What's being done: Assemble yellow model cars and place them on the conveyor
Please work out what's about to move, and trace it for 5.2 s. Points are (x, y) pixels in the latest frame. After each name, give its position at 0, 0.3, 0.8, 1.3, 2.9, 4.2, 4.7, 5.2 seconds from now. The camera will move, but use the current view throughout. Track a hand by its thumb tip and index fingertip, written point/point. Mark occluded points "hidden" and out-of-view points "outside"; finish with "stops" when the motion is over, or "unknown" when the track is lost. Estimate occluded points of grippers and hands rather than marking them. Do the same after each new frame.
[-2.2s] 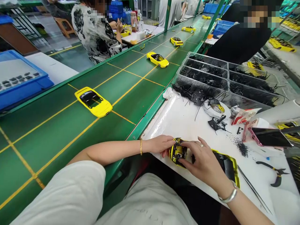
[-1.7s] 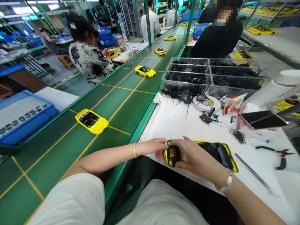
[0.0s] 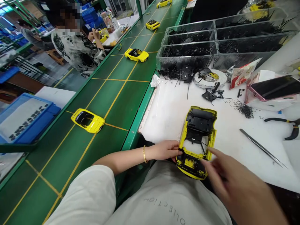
yellow model car body: (197, 142) (198, 141) (196, 142) (196, 141) (97, 103) (92, 111) stops
yellow model car body: (88, 121) (88, 121) (88, 121) (88, 121) (88, 121) hidden hidden (195, 146)
left hand: (186, 156)/(182, 154) (182, 155)/(183, 153) (181, 156)/(182, 147) (198, 180)/(202, 152) (96, 112)/(82, 107) unknown
right hand: (195, 160)/(196, 149) (183, 148)/(183, 151) (218, 151)/(218, 144) (203, 148)/(198, 140) unknown

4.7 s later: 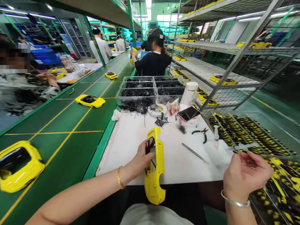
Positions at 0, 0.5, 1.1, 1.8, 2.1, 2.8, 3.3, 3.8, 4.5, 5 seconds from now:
yellow model car body: hidden (155, 167) (157, 169) (157, 169) (157, 168) (154, 166) (154, 168) (150, 163) (149, 167) (149, 168)
clear glue syringe: (244, 148) (234, 137) (196, 137) (193, 135) (185, 145) (220, 144) (220, 137) stops
metal tweezers: (195, 153) (195, 153) (195, 153) (195, 153) (195, 153) (195, 153) (205, 136) (202, 137) (201, 137) (203, 139)

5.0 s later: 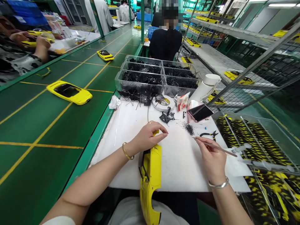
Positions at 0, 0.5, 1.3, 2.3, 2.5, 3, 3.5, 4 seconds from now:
yellow model car body: (150, 176) (150, 168) (150, 168) (149, 175) (150, 167) (151, 162) (149, 168) (148, 173)
metal tweezers: (216, 147) (236, 196) hidden (212, 133) (202, 130) (198, 129) (203, 132) (209, 145)
right hand: (197, 140)/(198, 139) (209, 180)/(213, 180) unknown

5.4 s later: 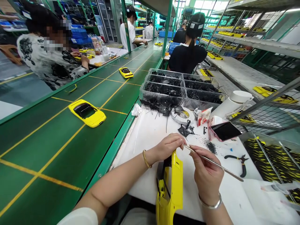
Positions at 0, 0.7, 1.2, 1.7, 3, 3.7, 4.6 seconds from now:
yellow model car body: (170, 191) (170, 189) (170, 189) (169, 192) (171, 196) (170, 194) (172, 199)
metal tweezers: (213, 163) (212, 163) (211, 167) (218, 174) (236, 207) (224, 184) (200, 167)
left hand: (184, 140)/(182, 150) (183, 139)/(181, 150) (184, 139)/(184, 148) (182, 153)/(185, 154) (181, 172)/(180, 163) (180, 172)/(180, 162) (180, 178)/(192, 157)
right hand: (192, 153)/(196, 152) (190, 152)/(192, 151) (188, 154)/(190, 152) (193, 162)/(196, 162) (202, 184)/(207, 186) (201, 176)/(201, 176) (185, 166)/(187, 164)

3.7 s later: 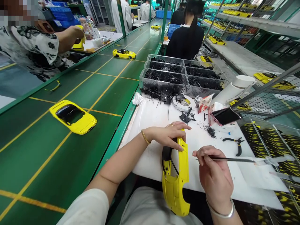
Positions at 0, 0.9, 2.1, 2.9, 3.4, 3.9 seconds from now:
yellow model car body: (175, 172) (177, 175) (176, 169) (161, 161) (165, 153) (173, 159)
clear glue syringe: (277, 161) (277, 161) (277, 161) (277, 161) (271, 170) (260, 188)
metal tweezers: (227, 159) (204, 147) (246, 163) (232, 170) stops
left hand: (184, 153)/(183, 145) (185, 157)/(195, 140) (189, 141)/(191, 127) (201, 146)/(188, 143) (153, 141)/(148, 130) (149, 146)/(151, 141)
right hand: (204, 155)/(204, 154) (189, 147)/(191, 146) (256, 163)/(233, 160) outside unknown

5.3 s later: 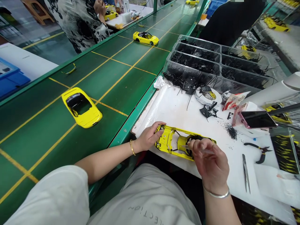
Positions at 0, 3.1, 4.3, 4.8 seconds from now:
yellow model car body: (184, 144) (191, 150) stops
clear glue syringe: (206, 150) hidden outside outside
black plastic car part: hidden hidden (194, 141) (201, 136)
left hand: (163, 130)/(165, 125) (172, 115)/(175, 110) (194, 145)/(194, 130) (214, 177)/(214, 176)
right hand: (213, 144)/(203, 150) (222, 166)/(224, 153) (225, 178)/(224, 168) (206, 142)/(203, 133)

